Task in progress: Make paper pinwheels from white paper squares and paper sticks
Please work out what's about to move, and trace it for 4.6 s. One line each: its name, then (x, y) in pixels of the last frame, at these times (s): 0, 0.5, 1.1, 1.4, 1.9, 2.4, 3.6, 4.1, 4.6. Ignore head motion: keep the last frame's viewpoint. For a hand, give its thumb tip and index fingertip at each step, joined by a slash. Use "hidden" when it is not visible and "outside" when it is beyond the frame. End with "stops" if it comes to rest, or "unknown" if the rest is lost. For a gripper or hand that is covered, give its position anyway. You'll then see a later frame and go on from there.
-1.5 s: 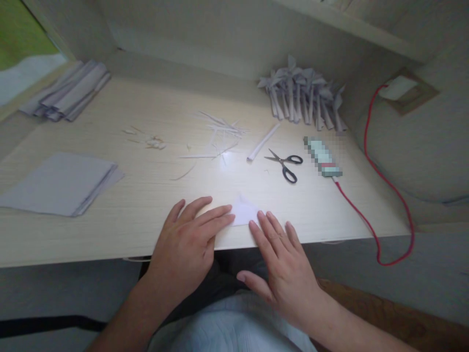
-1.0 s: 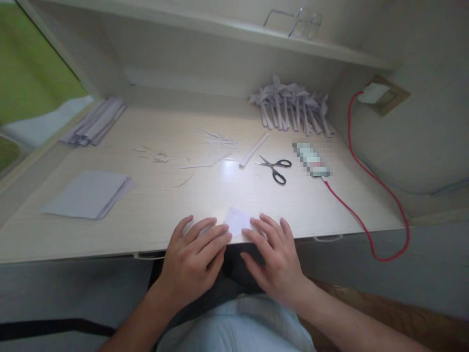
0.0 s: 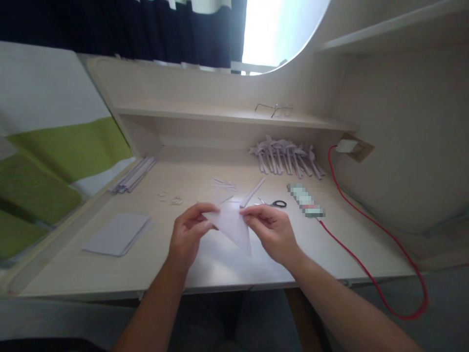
creased white paper square: (233, 223) (235, 205) (222, 192) (216, 188) (218, 197) (224, 203) (220, 207) stops
black-handled scissors: (271, 204) (271, 204) (269, 207) (273, 211) (266, 190) (248, 185) (238, 216) stops
left hand: (213, 222)/(218, 210) (229, 195)/(229, 206) (227, 196)/(223, 202) (221, 190)/(221, 199) (224, 202)/(220, 209) (222, 199)/(223, 204) (219, 199)/(219, 206) stops
right hand: (244, 216)/(240, 215) (244, 194)/(243, 198) (278, 209)/(275, 208) (280, 217)/(280, 217) (253, 203)/(259, 201) (231, 195)/(236, 194) (226, 226)/(241, 229) stops

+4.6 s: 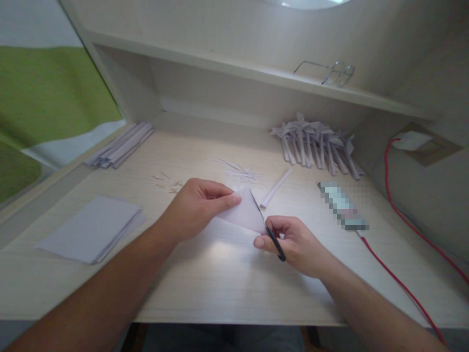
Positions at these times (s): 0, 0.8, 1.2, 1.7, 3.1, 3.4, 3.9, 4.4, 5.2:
creased white paper square: (243, 211) (240, 213) (240, 205) (263, 248) (262, 254) (260, 245) (259, 244) (263, 246) (258, 253)
black-handled scissors: (265, 223) (265, 215) (295, 212) (306, 218) stops
left hand: (243, 199)/(240, 206) (243, 202)/(236, 212) (245, 196)/(239, 199) (263, 248)/(261, 231) (259, 257)/(264, 256) (253, 234)/(252, 241) (254, 233)/(254, 228) (240, 241)/(250, 238) (247, 234)/(247, 232)
right hand: (251, 241)/(273, 246) (252, 227)/(272, 240) (304, 230)/(315, 233) (279, 257)/(282, 249) (282, 247)/(267, 250) (277, 238)/(272, 228) (267, 234)/(264, 230) (280, 258)/(264, 230) (278, 229)/(264, 229)

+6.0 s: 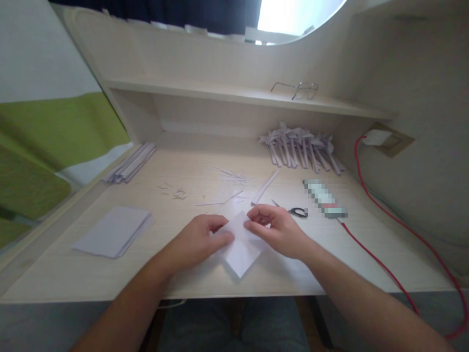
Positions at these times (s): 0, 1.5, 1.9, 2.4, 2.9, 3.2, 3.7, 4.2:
creased white paper square: (241, 244) (232, 183) (223, 174) (226, 176) (230, 180) stops
black-handled scissors: (289, 210) (285, 201) (257, 208) (255, 220) stops
left hand: (232, 237)/(231, 243) (230, 185)/(228, 190) (222, 179)/(220, 185) (223, 183)/(222, 185) (228, 186)/(227, 189) (229, 185)/(227, 189) (227, 186)/(224, 197) (227, 186)/(222, 200)
right hand: (244, 224)/(246, 226) (282, 215)/(285, 210) (251, 219)/(254, 225) (248, 237)/(253, 236) (247, 241)/(255, 237) (248, 238)/(257, 236) (247, 235)/(261, 235) (247, 232)/(264, 235)

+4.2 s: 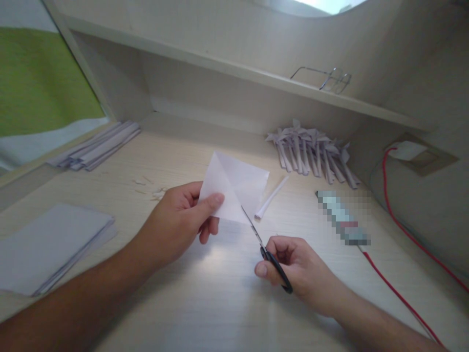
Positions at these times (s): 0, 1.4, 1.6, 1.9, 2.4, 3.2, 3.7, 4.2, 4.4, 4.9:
creased white paper square: (234, 189) (241, 198) (240, 195) (213, 171) (248, 251) (246, 216) (220, 179) (223, 179) (230, 184) (231, 187)
black-handled scissors: (262, 247) (263, 246) (261, 245) (269, 237) (283, 228) (284, 214) (267, 227) (256, 245) stops
left hand: (228, 197)/(217, 217) (235, 206)/(224, 226) (234, 204)/(221, 226) (216, 187)/(209, 200) unknown
right hand: (251, 271)/(273, 271) (250, 266)/(272, 270) (251, 269)/(270, 268) (262, 267)/(273, 254) (262, 247)/(269, 245) (263, 227)/(266, 229) (252, 247)/(267, 255) (244, 285)/(258, 270) (244, 279)/(259, 269) (245, 273)/(263, 267)

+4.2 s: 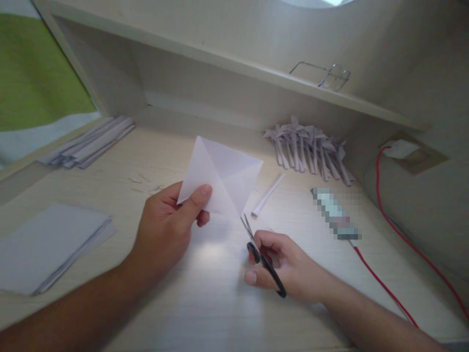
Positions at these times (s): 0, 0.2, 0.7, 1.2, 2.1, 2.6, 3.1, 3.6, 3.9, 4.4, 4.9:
creased white paper square: (221, 179) (228, 184) (229, 187) (230, 187) (229, 190) (235, 196) (237, 196) (211, 173) (243, 209) (239, 231) (246, 212)
black-handled scissors: (254, 242) (253, 241) (254, 240) (255, 240) (255, 240) (255, 240) (256, 240) (261, 241) (296, 206) (286, 213) (290, 213)
left hand: (211, 189)/(208, 204) (218, 195)/(214, 211) (222, 197)/(219, 214) (227, 201)/(218, 215) (228, 205)/(220, 222) (232, 211)/(224, 227) (235, 211)/(224, 225) (216, 194)/(206, 202) (234, 224)/(232, 226) (224, 239)/(226, 240) (243, 225)/(233, 239)
right hand: (242, 280)/(254, 265) (242, 275)/(256, 265) (243, 269)/(259, 263) (242, 267)/(264, 262) (241, 263)/(265, 263) (241, 262)/(264, 262) (241, 261)/(266, 262) (247, 264)/(262, 264) (268, 223)/(273, 213) (263, 227)/(266, 227) (264, 223)/(268, 228)

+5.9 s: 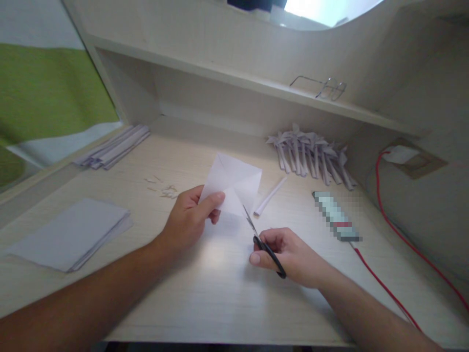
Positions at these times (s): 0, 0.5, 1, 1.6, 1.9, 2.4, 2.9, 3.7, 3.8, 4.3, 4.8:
creased white paper square: (232, 186) (232, 186) (234, 186) (238, 193) (239, 193) (239, 194) (239, 194) (241, 243) (240, 236) (237, 246) (251, 211)
black-handled scissors: (256, 236) (257, 236) (258, 234) (258, 233) (258, 233) (258, 232) (259, 232) (278, 220) (277, 223) (278, 220) (290, 209)
left hand: (225, 195)/(220, 210) (225, 196)/(218, 210) (226, 196)/(218, 212) (230, 201)/(221, 219) (231, 201)/(221, 219) (231, 202)/(222, 220) (232, 203)/(223, 220) (240, 235)/(237, 237) (241, 229)/(238, 231) (236, 232)/(237, 230) (242, 215)/(234, 229)
right hand: (247, 261)/(263, 263) (246, 258)/(268, 262) (246, 254)/(268, 262) (247, 253)/(268, 259) (246, 251)/(268, 260) (246, 252)/(268, 260) (245, 250)/(268, 262) (259, 237)/(266, 237) (258, 239)/(264, 242) (256, 239)/(259, 237) (267, 218)/(269, 223)

